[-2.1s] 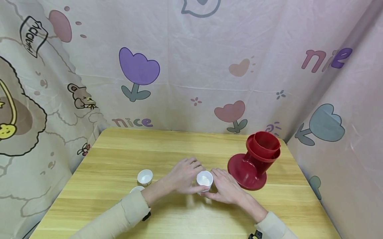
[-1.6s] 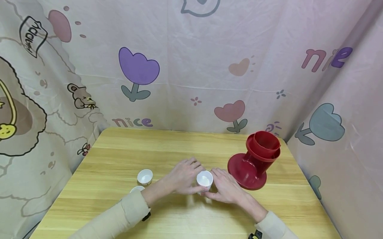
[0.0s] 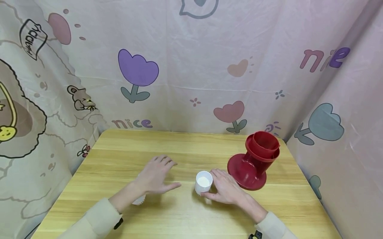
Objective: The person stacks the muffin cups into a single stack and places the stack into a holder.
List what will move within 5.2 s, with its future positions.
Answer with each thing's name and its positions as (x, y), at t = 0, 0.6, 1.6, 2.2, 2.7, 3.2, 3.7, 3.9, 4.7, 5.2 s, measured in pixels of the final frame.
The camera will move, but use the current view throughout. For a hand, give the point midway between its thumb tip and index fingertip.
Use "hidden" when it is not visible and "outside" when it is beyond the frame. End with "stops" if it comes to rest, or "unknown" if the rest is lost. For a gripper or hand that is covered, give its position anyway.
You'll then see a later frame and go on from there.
white muffin cup: hidden hidden (145, 177) (146, 177) (151, 177) (158, 177) (165, 179) (168, 179) (180, 178) (185, 175)
left hand: (174, 177) (157, 177) (143, 177) (143, 177) (148, 177) (155, 178) (162, 181) (166, 180) (179, 179) (184, 176)

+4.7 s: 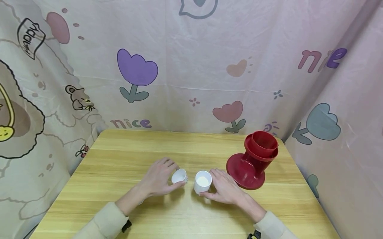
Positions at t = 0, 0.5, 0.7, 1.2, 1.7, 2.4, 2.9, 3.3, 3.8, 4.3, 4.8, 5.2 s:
white muffin cup: (180, 177) (185, 175) (188, 175) (194, 174) (200, 175) (202, 177) (203, 177) (203, 178) (204, 179) (203, 179) hidden hidden
left hand: (178, 178) (183, 176) (186, 176) (193, 176) (199, 178) (202, 180) (202, 180) (202, 181) (203, 182) (203, 182) (198, 179) (186, 179)

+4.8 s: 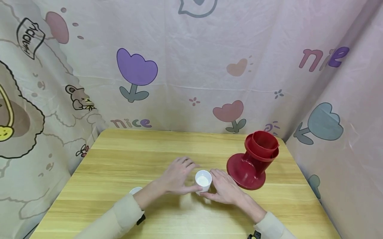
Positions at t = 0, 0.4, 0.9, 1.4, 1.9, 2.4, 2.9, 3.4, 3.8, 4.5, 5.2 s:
white muffin cup: (135, 192) (135, 192) (135, 192) (135, 192) (135, 192) (136, 195) (138, 197) (145, 198) (154, 198) (170, 194) (179, 188)
left hand: (198, 179) (186, 179) (168, 183) (148, 189) (135, 198) (133, 198) (135, 200) (142, 202) (152, 201) (168, 197) (178, 190)

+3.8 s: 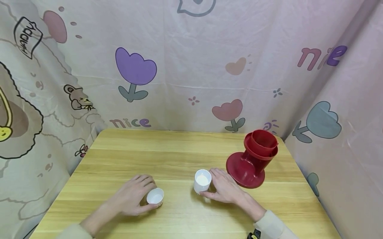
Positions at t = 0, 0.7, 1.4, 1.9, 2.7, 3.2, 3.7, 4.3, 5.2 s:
white muffin cup: (155, 197) (171, 193) (180, 187) (185, 182) (199, 178) (201, 176) (201, 178) stops
left hand: (152, 200) (168, 196) (178, 189) (183, 183) (196, 180) (200, 178) (200, 180) stops

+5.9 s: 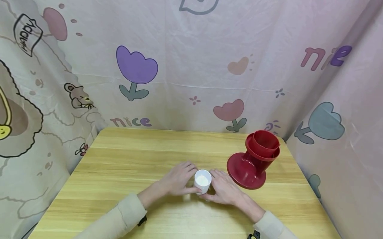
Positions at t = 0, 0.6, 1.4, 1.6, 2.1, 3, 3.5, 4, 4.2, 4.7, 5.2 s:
stack of white muffin cups: (202, 182) (204, 182) (213, 177) (217, 175) (225, 168) (245, 150) (257, 137) (267, 129) (269, 129) stops
left hand: (197, 185) (198, 185) (206, 181) (210, 179) (217, 172) (237, 152) (248, 141) (257, 133) (259, 132) (262, 134) (261, 136)
right hand: (199, 190) (200, 189) (210, 184) (214, 182) (223, 175) (244, 154) (256, 145) (266, 138) (269, 137) stops

